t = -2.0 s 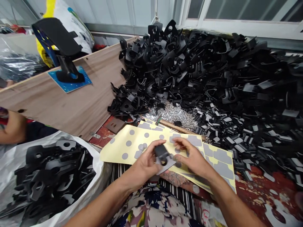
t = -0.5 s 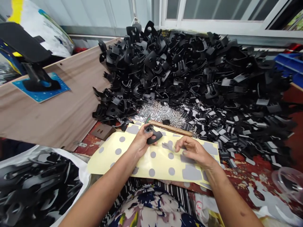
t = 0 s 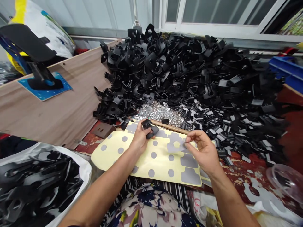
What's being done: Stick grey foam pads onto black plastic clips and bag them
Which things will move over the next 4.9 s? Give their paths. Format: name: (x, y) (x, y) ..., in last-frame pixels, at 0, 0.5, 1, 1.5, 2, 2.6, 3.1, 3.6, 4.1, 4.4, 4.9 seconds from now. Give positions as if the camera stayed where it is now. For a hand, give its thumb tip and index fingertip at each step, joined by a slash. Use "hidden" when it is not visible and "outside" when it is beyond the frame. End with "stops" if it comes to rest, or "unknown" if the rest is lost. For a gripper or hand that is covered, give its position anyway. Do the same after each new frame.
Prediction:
black plastic clip: (150, 129) (155, 137) (153, 139) (148, 141) outside hidden hidden hidden hidden hidden hidden
yellow backing sheet with grey dots: (148, 158) (148, 158) (148, 158) (148, 158) (131, 168) (138, 141) (143, 142) (143, 141) (140, 141) (143, 141) (143, 141)
grey foam pad: (176, 146) (158, 146) (155, 147) (153, 150) hidden hidden hidden hidden hidden hidden hidden
left hand: (153, 128)/(147, 120) (150, 129)/(157, 128) (151, 132)/(156, 129) (157, 144)/(149, 135) (10, 176)/outside (113, 145)/(110, 128) (150, 145)/(154, 129) (147, 145)/(150, 134) (142, 143)/(142, 130) (135, 135)/(136, 127) (138, 135)/(138, 131)
right hand: (186, 144)/(191, 137) (166, 143)/(170, 140) (164, 142)/(166, 139) (159, 144)/(166, 128) (160, 176)/(144, 178) (156, 134)/(153, 131) (157, 131)/(153, 132) (90, 121)/(92, 119) (129, 106)/(128, 102) (157, 97)/(154, 96) (210, 107)/(206, 104)

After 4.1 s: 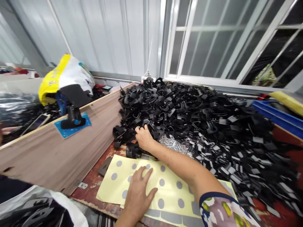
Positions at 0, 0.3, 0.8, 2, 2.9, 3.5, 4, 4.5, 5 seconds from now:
black plastic clip: hidden hidden (216, 141) (205, 186) (207, 194) (205, 194) (161, 204) hidden hidden
black plastic clip: hidden hidden hidden hidden hidden hidden hidden (214, 182) (201, 176)
grey foam pad: hidden (202, 213) (202, 213) (202, 213) (206, 206) (206, 208) (167, 208) hidden hidden
left hand: (152, 187)/(151, 169) (146, 176)/(145, 165) (148, 177)/(147, 169) (211, 189)/(201, 173) (204, 183)/(205, 183) (213, 198)/(205, 184) (185, 212)/(176, 188) unknown
right hand: (138, 140)/(138, 136) (165, 132)/(163, 131) (216, 143)/(212, 140) (218, 223)/(213, 219) (218, 205)/(222, 205) (219, 208)/(221, 208) (225, 195)/(227, 185) (216, 190)/(216, 178) (208, 199)/(206, 200)

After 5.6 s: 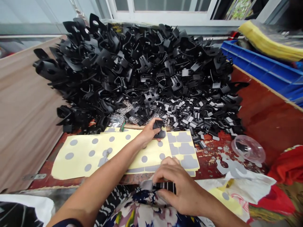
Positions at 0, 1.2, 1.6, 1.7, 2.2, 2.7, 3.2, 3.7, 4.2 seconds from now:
black plastic clip: (159, 129) (156, 140) (149, 151) (133, 159) hidden hidden hidden hidden hidden
black plastic clip: hidden hidden hidden hidden (124, 114) (148, 151) (157, 156) (133, 143) (131, 146)
grey foam pad: (147, 185) (156, 150) (149, 163) (135, 169) hidden hidden hidden hidden hidden
grey foam pad: (159, 134) (159, 134) (159, 134) (159, 134) (159, 134) (159, 134) (158, 135) (153, 142) (133, 154)
left hand: (164, 131)/(161, 122) (154, 137)/(158, 133) (148, 163)/(148, 142) (132, 169)/(134, 149) (31, 199)/(39, 176) (150, 152)/(153, 137) (159, 154)/(167, 144) (138, 142)/(136, 131) (125, 139)/(135, 135)
right hand: (164, 176)/(159, 176) (168, 146)/(168, 144) (160, 150)/(163, 138) (155, 153)/(156, 141) (126, 118)/(128, 120) (167, 137)/(163, 136) (165, 138)/(161, 136) (161, 138)/(165, 131) (143, 147)/(145, 141)

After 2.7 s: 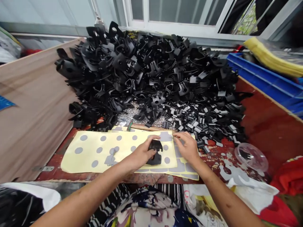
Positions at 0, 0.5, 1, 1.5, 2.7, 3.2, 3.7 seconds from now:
black plastic clip: (155, 152) (162, 158) (142, 143) (140, 146) (135, 161) hidden hidden
yellow backing sheet with grey dots: (121, 151) (121, 151) (121, 151) (121, 151) (121, 151) (129, 155) (127, 156)
grey foam pad: (166, 136) (164, 137) (162, 143) (142, 153) (137, 174) hidden hidden
left hand: (157, 152)/(160, 139) (164, 155)/(172, 147) (147, 142)/(144, 131) (136, 138)/(144, 135) (132, 171)/(134, 148) outside (77, 180)/(84, 175)
right hand: (173, 139)/(170, 139) (170, 141)/(167, 139) (169, 140)/(174, 134) (151, 147)/(153, 142) (146, 157)/(148, 149) (131, 169)/(128, 155) (129, 171)/(130, 155)

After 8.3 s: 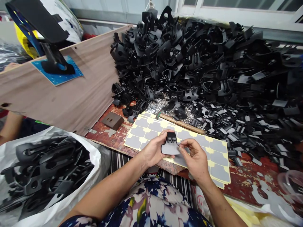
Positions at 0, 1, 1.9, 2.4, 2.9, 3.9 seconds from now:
black plastic clip: (171, 139) (164, 140) (172, 143) hidden hidden hidden
black plastic clip: hidden hidden hidden hidden (180, 114) (163, 126)
grey foam pad: (170, 149) (167, 150) (168, 156) hidden hidden hidden
grey foam pad: hidden hidden hidden (167, 141) (167, 141) (175, 144)
left hand: (168, 133)/(174, 133) (173, 145)/(165, 134) (173, 147)/(173, 140) unknown
right hand: (180, 147)/(182, 146) (179, 149)/(189, 136) (178, 152)/(175, 151) (172, 154)/(168, 152) (185, 117)/(182, 115) (188, 150)/(189, 143)

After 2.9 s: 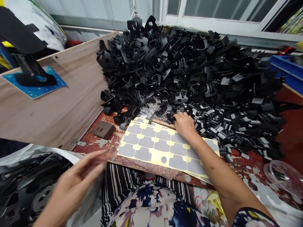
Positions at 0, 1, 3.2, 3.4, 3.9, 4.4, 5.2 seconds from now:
black plastic clip: (172, 117) (155, 131) hidden hidden hidden hidden hidden
black plastic clip: hidden hidden (160, 114) (152, 147) (153, 129) (161, 136) (161, 136)
grey foam pad: (162, 146) (169, 149) hidden hidden hidden hidden hidden
grey foam pad: (164, 135) (164, 135) (164, 135) (164, 135) (162, 142) (163, 144) (161, 146)
right hand: (177, 120)/(174, 118) (181, 153)/(182, 146) (164, 114)/(159, 115) (164, 147)/(155, 148) (172, 146)/(169, 146) (171, 140)/(172, 136) (169, 141)/(166, 138)

